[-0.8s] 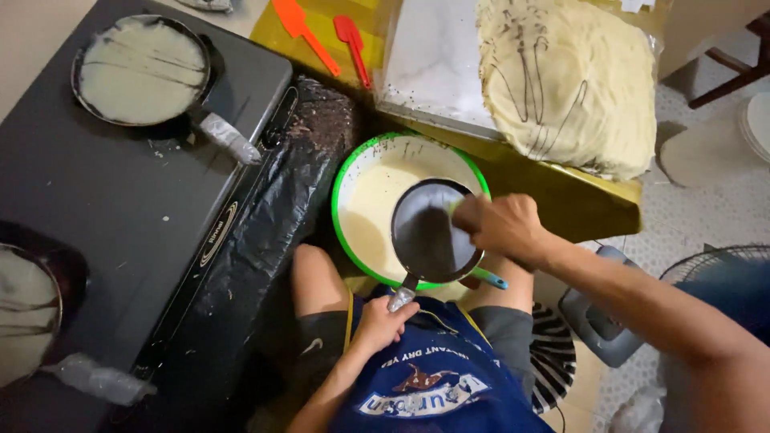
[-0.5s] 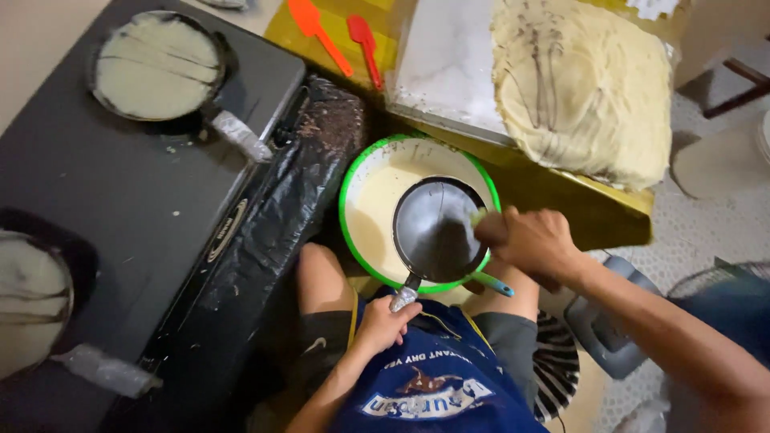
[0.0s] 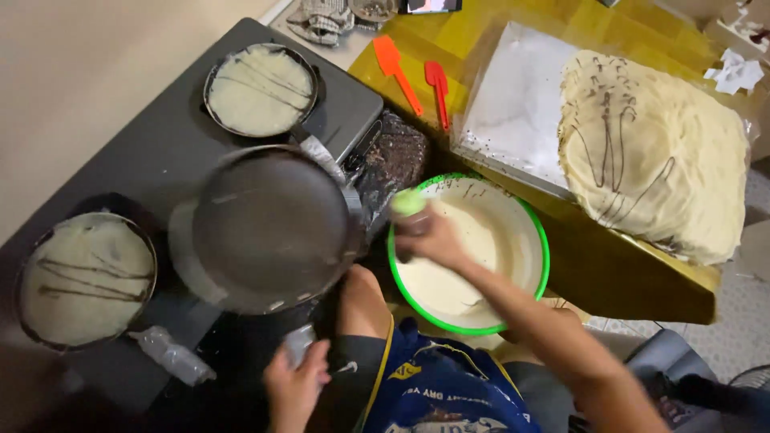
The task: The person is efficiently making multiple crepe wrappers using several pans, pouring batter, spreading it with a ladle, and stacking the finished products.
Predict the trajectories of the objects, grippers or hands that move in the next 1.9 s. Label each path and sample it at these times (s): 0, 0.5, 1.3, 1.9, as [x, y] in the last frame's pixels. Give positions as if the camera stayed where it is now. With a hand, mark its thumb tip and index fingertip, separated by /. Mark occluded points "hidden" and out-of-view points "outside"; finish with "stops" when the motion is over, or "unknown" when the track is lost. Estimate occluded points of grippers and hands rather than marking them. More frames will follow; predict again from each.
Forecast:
empty black frying pan with wrapped handle: [269, 231] [351, 238] [447, 238] [430, 218]
chocolate squeeze bottle with green cap: [410, 221] [376, 222] [325, 222] [325, 222]
metal ladle with green handle: hidden hidden [523, 282] [499, 217]
left hand: [322, 344]/[318, 350] [367, 351]/[358, 351] [415, 293]/[388, 295] [408, 273]/[401, 295]
right hand: [400, 242]/[395, 225] [437, 278]/[443, 259] [595, 326]/[584, 306] [578, 284]/[567, 258]

